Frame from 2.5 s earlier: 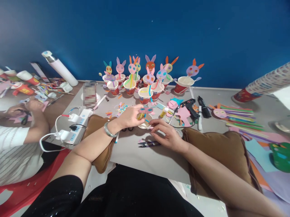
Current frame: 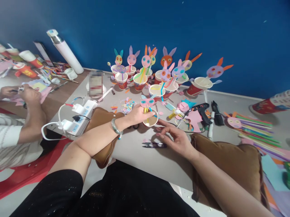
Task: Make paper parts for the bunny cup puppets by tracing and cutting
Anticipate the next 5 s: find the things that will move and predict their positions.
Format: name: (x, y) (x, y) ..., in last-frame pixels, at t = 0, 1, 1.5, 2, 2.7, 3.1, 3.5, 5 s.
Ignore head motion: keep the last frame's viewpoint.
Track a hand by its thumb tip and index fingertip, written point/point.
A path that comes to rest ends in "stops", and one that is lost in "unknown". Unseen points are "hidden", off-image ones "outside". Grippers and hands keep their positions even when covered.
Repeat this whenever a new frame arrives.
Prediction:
red paper cup puppet with pink bunny face and pale blue ears: (150, 117) (154, 127) (152, 129) (149, 132) stops
left hand: (155, 112)/(151, 115) (163, 121)/(156, 121) (163, 124)/(156, 125) (160, 130)/(156, 128) (158, 129)/(155, 127) (158, 128)/(154, 127) (158, 128)/(155, 127) (160, 130)/(156, 128)
right hand: (159, 135)/(161, 137) (170, 128)/(170, 129) (166, 134)/(165, 135) (163, 134)/(162, 135) (163, 129)/(164, 132) (161, 129)/(163, 132) (160, 130)/(164, 132) (159, 129)/(161, 132)

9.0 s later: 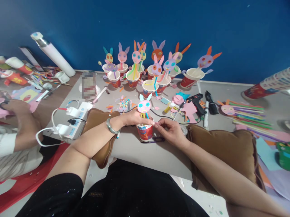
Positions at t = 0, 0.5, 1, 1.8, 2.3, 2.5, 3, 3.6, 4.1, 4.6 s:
red paper cup puppet with pink bunny face and pale blue ears: (145, 128) (145, 128) (146, 129) (146, 129) (152, 116) (150, 115) (148, 107) stops
left hand: (156, 126)/(151, 123) (157, 126)/(151, 124) (157, 126)/(153, 124) (158, 127)/(153, 124) (155, 124)/(155, 110) (154, 123)/(154, 107) (153, 117)/(150, 98) (151, 117)/(148, 97) stops
right hand: (154, 123)/(157, 128) (153, 124)/(156, 126) (156, 123)/(158, 129) (154, 123)/(157, 126) (159, 116)/(162, 119) (159, 116)/(162, 118) (151, 127)/(156, 129) (157, 127)/(159, 129) (155, 124)/(157, 125) unknown

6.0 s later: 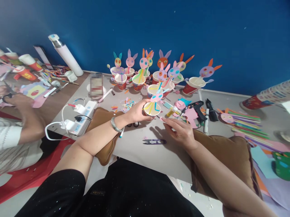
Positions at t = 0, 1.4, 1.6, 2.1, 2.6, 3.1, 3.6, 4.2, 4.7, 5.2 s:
yellow glue stick: (170, 113) (170, 113) (170, 113) (170, 113) (180, 111) (171, 128) (168, 129) (173, 131) (170, 128) (169, 131)
left hand: (155, 120)/(154, 102) (161, 124)/(158, 120) (160, 121)/(156, 122) (163, 123)/(158, 124) (161, 121)/(157, 123) (162, 120)/(156, 122) (158, 122)/(158, 125) (164, 121)/(155, 123) (164, 123)/(156, 124) (163, 124)/(158, 123)
right hand: (166, 123)/(160, 118) (166, 126)/(157, 119) (166, 127)/(157, 120) (171, 113)/(177, 106) (177, 112)/(176, 109) (167, 127)/(169, 125) (164, 127)/(162, 125) (165, 128)/(166, 124) (165, 126)/(165, 124) (163, 128)/(163, 125)

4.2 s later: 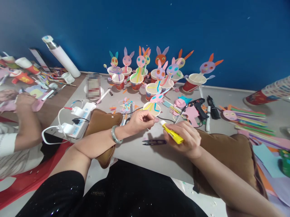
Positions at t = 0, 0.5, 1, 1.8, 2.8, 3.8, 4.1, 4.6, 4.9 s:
yellow glue stick: (171, 132) (169, 129) (168, 131) (170, 128) (166, 131) (163, 132) (167, 133) (179, 122) (193, 108)
small pink paper piece: (157, 120) (157, 122) (157, 121) (158, 120) (159, 121) (157, 121) (157, 120) (155, 119) (141, 101)
left hand: (162, 122)/(153, 123) (162, 124)/(155, 125) (161, 125)/(157, 124) (159, 124)/(155, 124) (162, 121)/(159, 124) (161, 123)/(158, 125) (161, 122)/(157, 126) (153, 119)/(154, 121) (141, 101)/(140, 104)
right hand: (164, 129)/(164, 125) (163, 127)/(163, 125) (161, 128)/(161, 126) (163, 126)/(165, 125) (165, 128)/(162, 127) (163, 130)/(157, 129) (164, 129)/(160, 129) (172, 120)/(174, 118) (190, 108)/(189, 107)

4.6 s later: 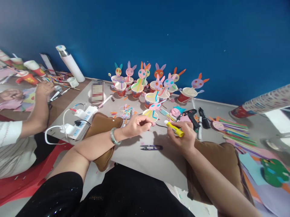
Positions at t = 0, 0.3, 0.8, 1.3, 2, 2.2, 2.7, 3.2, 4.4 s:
yellow glue stick: (174, 128) (186, 117) (171, 115) (167, 118) (163, 120) hidden hidden hidden hidden
small pink paper piece: (154, 124) (142, 107) (140, 103) (139, 104) (141, 104) (146, 111) (150, 112) (148, 117) (148, 124)
left hand: (152, 124)/(153, 126) (142, 107)/(141, 109) (140, 103)/(140, 105) (140, 104)/(140, 106) (140, 107)/(143, 105) (141, 115)/(148, 112) (143, 117)/(150, 115) (144, 114)/(146, 111) (149, 126)/(147, 126)
right hand: (168, 126)/(170, 125) (184, 116)/(183, 116) (165, 118)/(168, 117) (165, 119)/(165, 116) (167, 114)/(170, 109) (154, 118)/(156, 119) (149, 115)/(154, 121) (148, 118)/(152, 122) (149, 124)/(150, 127)

